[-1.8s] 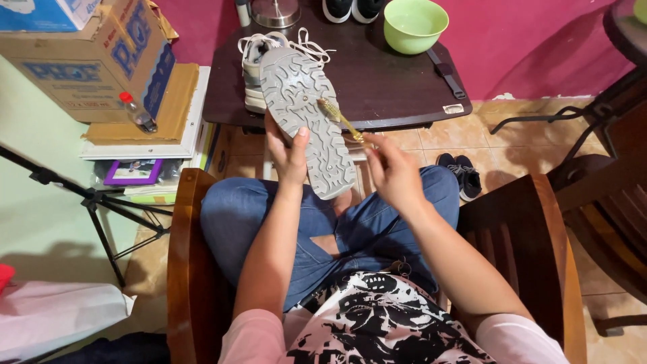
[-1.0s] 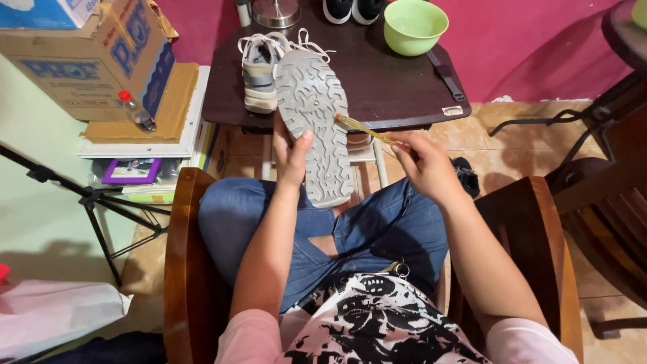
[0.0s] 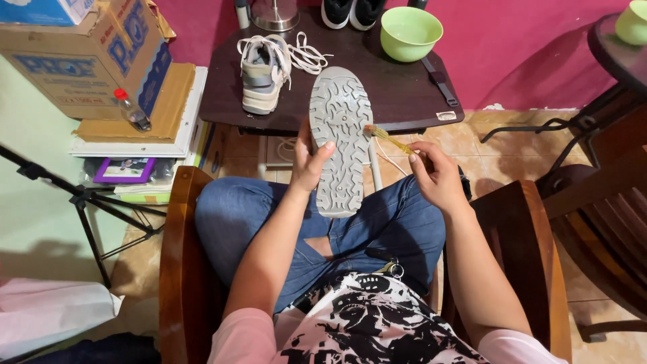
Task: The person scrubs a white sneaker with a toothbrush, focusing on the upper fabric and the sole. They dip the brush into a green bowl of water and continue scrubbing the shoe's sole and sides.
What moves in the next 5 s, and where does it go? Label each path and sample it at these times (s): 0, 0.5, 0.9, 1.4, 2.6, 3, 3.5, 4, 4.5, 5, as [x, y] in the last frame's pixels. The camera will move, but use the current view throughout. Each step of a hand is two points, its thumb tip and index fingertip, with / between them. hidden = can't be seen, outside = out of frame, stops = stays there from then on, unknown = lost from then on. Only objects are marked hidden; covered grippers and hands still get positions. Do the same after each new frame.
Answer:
white sneaker with gray sole: [340, 141] [326, 132] [334, 136] [326, 134] [326, 132] [325, 134] [320, 134] [338, 140] [343, 143] [334, 137]
yellow toothbrush: [397, 145] [382, 139] [384, 137] [368, 142] [362, 144] [368, 143] [379, 148] [377, 140] [372, 131] [355, 148]
left hand: [333, 143]/[316, 107] [322, 136]/[300, 102] [332, 139]/[304, 108] [330, 137]/[295, 108] [332, 138]/[296, 107] [325, 135]/[293, 107] [318, 130]/[291, 102] [337, 141]/[310, 109] [340, 146]/[315, 111] [336, 141]/[304, 108]
right hand: [413, 156]/[409, 148] [395, 152]/[392, 143] [396, 149]/[394, 139] [383, 160]/[380, 150] [379, 166]/[377, 154] [391, 163]/[385, 149] [399, 167]/[394, 155] [392, 157]/[389, 146] [394, 149]/[387, 138] [373, 167]/[368, 156]

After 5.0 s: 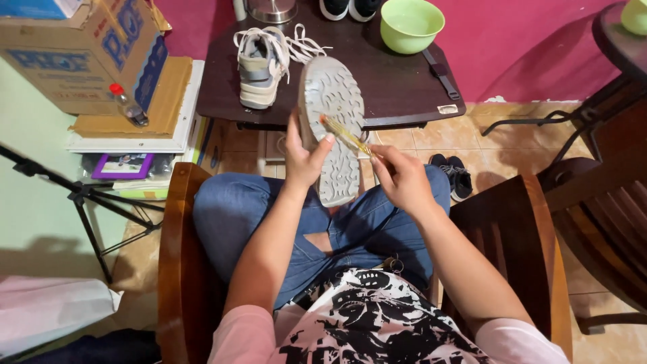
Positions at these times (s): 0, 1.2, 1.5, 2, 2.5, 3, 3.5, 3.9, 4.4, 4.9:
white sneaker with gray sole: [334, 130] [343, 137] [347, 141] [351, 147] [351, 146] [351, 146] [348, 137] [330, 125] [330, 127] [319, 120]
yellow toothbrush: [355, 142] [367, 140] [372, 139] [374, 138] [380, 142] [370, 145] [381, 133] [363, 142] [359, 122] [357, 139]
left hand: [336, 135]/[302, 100] [345, 141]/[316, 103] [350, 147]/[319, 107] [355, 150]/[329, 110] [357, 149]/[333, 109] [356, 149]/[330, 109] [350, 141]/[319, 107] [329, 127]/[295, 101] [326, 128]/[297, 101] [311, 122]/[283, 98]
right hand: [373, 161]/[368, 149] [390, 152]/[384, 140] [395, 148]/[390, 138] [391, 147]/[385, 140] [402, 150]/[395, 139] [384, 150]/[378, 142] [395, 150]/[393, 137] [382, 162]/[376, 148] [378, 147]/[372, 131] [371, 165]/[369, 150]

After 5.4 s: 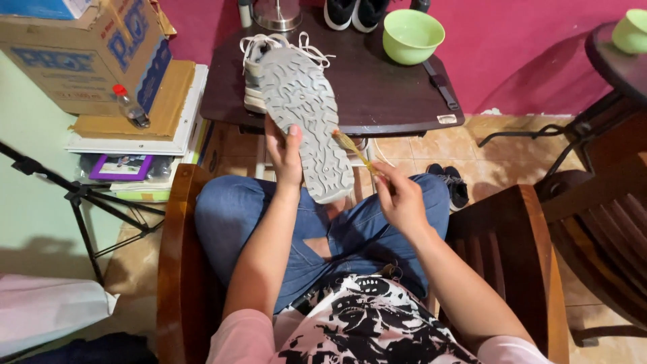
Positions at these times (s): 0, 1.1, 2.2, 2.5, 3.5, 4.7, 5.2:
white sneaker with gray sole: [307, 123] [324, 126] [332, 131] [323, 129] [371, 148] [365, 153] [362, 154]
yellow toothbrush: [361, 157] [372, 138] [365, 146] [356, 151] [410, 194] stops
left hand: [300, 127]/[273, 105] [312, 127]/[283, 101] [328, 133]/[301, 103] [318, 133]/[287, 108] [381, 174]/[356, 123] unknown
right hand: [375, 180]/[371, 166] [400, 155]/[393, 146] [387, 161]/[380, 150] [374, 171]/[369, 156] [350, 209]/[387, 197] [356, 214]/[388, 201] [356, 215]/[388, 201]

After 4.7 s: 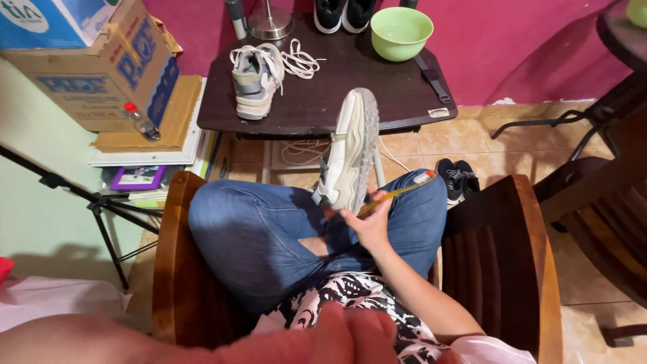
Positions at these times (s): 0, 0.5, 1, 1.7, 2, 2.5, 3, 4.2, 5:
white sneaker with gray sole: [350, 152] [346, 153] [347, 149] [343, 141] [330, 143] [319, 141] [320, 158] [313, 158] [323, 161]
yellow toothbrush: [397, 192] [394, 192] [399, 190] [408, 185] [396, 192] [391, 176] [378, 180] [364, 188] [355, 185]
right hand: [344, 211]/[376, 198] [343, 212]/[375, 198] [356, 203]/[374, 197] [348, 203]/[385, 194] [341, 206]/[377, 195] [342, 201]/[366, 192] [344, 201]/[360, 197] [334, 213]/[351, 204] [330, 218]/[349, 207]

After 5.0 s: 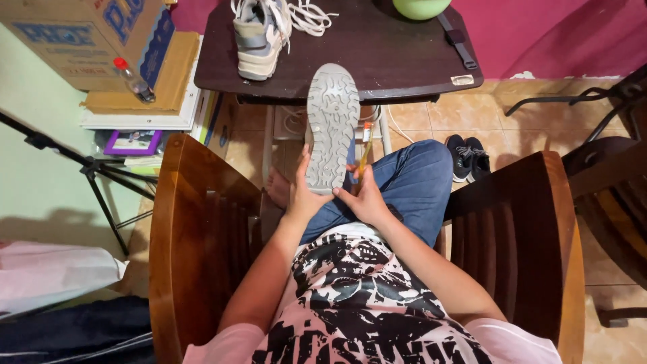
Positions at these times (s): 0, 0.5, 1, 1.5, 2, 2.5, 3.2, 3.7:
yellow toothbrush: [364, 155] [349, 144] [340, 139] [347, 138] [344, 144] [335, 149] stops
left hand: [338, 191]/[308, 151] [326, 184]/[302, 153] stops
right hand: [335, 189]/[356, 178] [357, 158]/[358, 162] [359, 146]/[357, 140] [366, 145]/[366, 140] [364, 148]/[365, 146] [348, 158]/[349, 151] [357, 158]/[357, 156] [356, 158]/[355, 153]

